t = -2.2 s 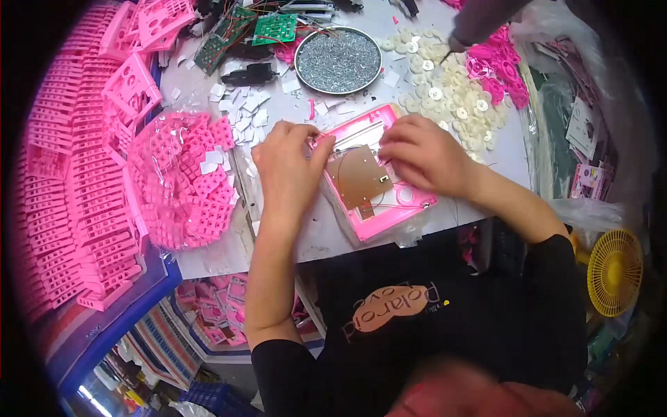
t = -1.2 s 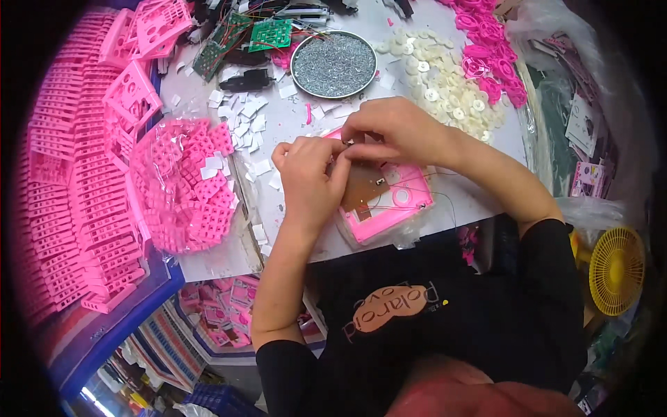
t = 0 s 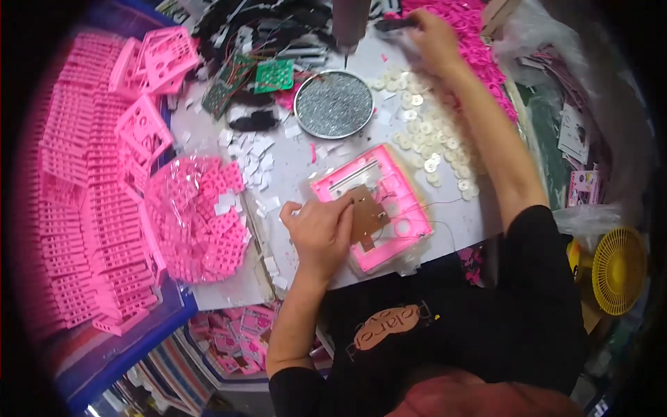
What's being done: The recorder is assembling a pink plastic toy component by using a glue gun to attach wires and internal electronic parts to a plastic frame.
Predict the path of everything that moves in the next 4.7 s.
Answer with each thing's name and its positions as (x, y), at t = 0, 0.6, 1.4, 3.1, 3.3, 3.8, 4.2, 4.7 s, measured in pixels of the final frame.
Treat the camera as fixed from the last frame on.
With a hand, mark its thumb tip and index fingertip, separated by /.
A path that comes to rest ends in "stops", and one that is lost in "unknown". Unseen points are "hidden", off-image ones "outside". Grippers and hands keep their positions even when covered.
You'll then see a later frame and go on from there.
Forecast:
black and grey plastic mechanism: (397, 24) (352, 198) (359, 221) (357, 223) (364, 204) stops
grey electric screwdriver: (350, 19) (350, 19) (350, 19) (350, 19) (350, 19) (337, 48) (378, 42) (536, 180)
left hand: (346, 207)/(346, 203) (338, 204)/(335, 201) (345, 216)/(347, 211) (355, 200)/(349, 198) (334, 150)/(331, 145) (327, 111)/(321, 110) (329, 100)/(324, 102) (374, 223)/(372, 218)
right hand: (394, 32)/(401, 19) (395, 200)/(373, 182) (388, 222)/(357, 197) (384, 221)/(375, 208) (398, 148)/(382, 97) (304, 22)/outside (315, 61)/(300, 32) (437, 243)/(424, 190)

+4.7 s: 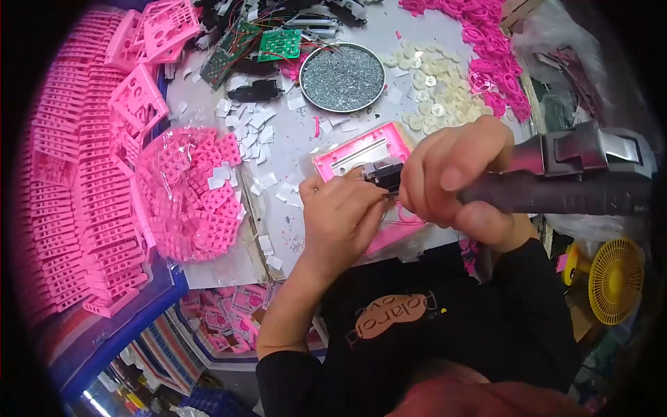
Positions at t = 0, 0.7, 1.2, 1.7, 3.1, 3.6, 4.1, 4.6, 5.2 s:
black and grey plastic mechanism: (379, 177) (381, 183) (377, 183) (363, 189) (354, 155) (352, 151) (345, 161) (349, 161) (367, 151)
grey electric screwdriver: (552, 179) (545, 139) (545, 155) (479, 174) hidden (504, 22) stops
left hand: (379, 204)/(378, 199) (362, 177)/(351, 174) (368, 207)/(352, 182) (371, 204)/(357, 171) (366, 202)/(348, 170) (359, 203)/(351, 179) (350, 205)/(344, 181) (332, 195)/(332, 172) (340, 79)/(331, 78)
right hand: (460, 234)/(452, 174) (461, 176)/(440, 121) (454, 190)/(445, 134) (375, 198)/(373, 165) (382, 161)/(372, 138) (383, 152)/(369, 143) (381, 161)/(359, 149) (375, 161)/(348, 149) (498, 9)/outside

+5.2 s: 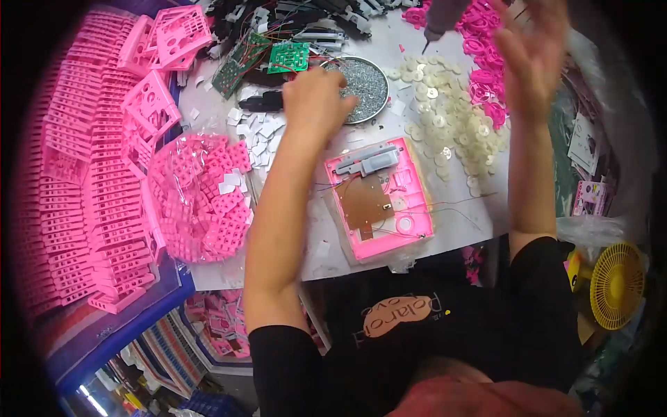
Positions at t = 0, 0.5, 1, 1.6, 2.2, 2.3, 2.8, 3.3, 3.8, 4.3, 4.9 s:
pink toy frame with brown circuit board: (379, 199) (379, 199) (379, 199) (386, 199) (386, 196) (384, 197) (268, 344) hidden hidden hidden hidden
black and grey plastic mechanism: (368, 162) (368, 162) (368, 162) (386, 156) (386, 158) (386, 159) (253, 328) hidden hidden hidden hidden
grey electric screwdriver: (445, 15) (509, 48) (534, 159) (533, 123) (439, 100) (417, 76) (473, 3) stops
magenta plastic ring knob: hidden hidden hidden hidden hidden hidden hidden (385, 201) (404, 205) (403, 200) (399, 202)
left hand: (349, 91)/(341, 89) (374, 115)/(361, 117) (389, 192)/(388, 185) (380, 171)/(380, 153) (383, 170)/(381, 152) (375, 172)/(374, 151) (254, 340)/(244, 320) (388, 214)/(387, 207) (387, 245)/(385, 226) (401, 252)/(397, 215) (158, 193)/(147, 203)
right hand: (494, 24)/outside (424, 85)/(404, 33) (432, 206)/(420, 146) (448, 145)/(431, 99) (374, 144)/(372, 105) (375, 136)/(351, 100) (471, 48)/(461, 34) (400, 188)/(398, 169) (413, 200)/(417, 190) (406, 192)/(399, 182) (430, 184)/(423, 172)

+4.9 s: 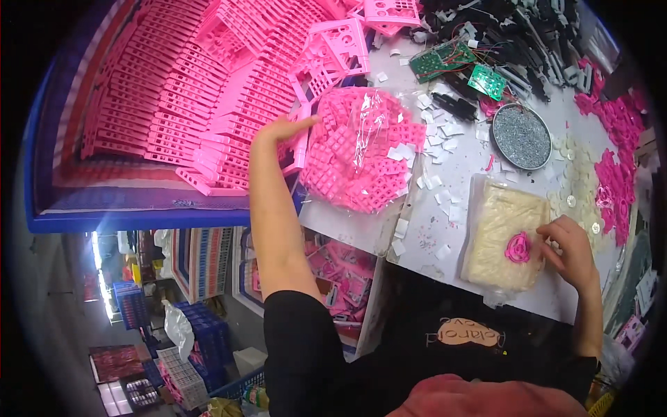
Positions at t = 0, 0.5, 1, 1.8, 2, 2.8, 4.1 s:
pink toy frame with keypad holes: (298, 136) (434, 173) (493, 241) (521, 217) (508, 215) (496, 219) (503, 215)
printed cartoon face card: hidden hidden hidden (516, 235) (500, 227) (486, 225) (499, 226)
left hand: (309, 120)/(290, 123) (449, 215)/(431, 167) (469, 237)/(472, 193) (484, 219)/(493, 202) (465, 203)/(471, 187) (483, 231)/(446, 171) (466, 221)/(468, 221)
right hand: (544, 246)/(545, 234) (509, 261)/(514, 208) (633, 233)/(641, 220) (541, 245)/(566, 214) (527, 247)/(525, 214) (500, 271)/(518, 232) (523, 249)/(520, 224)

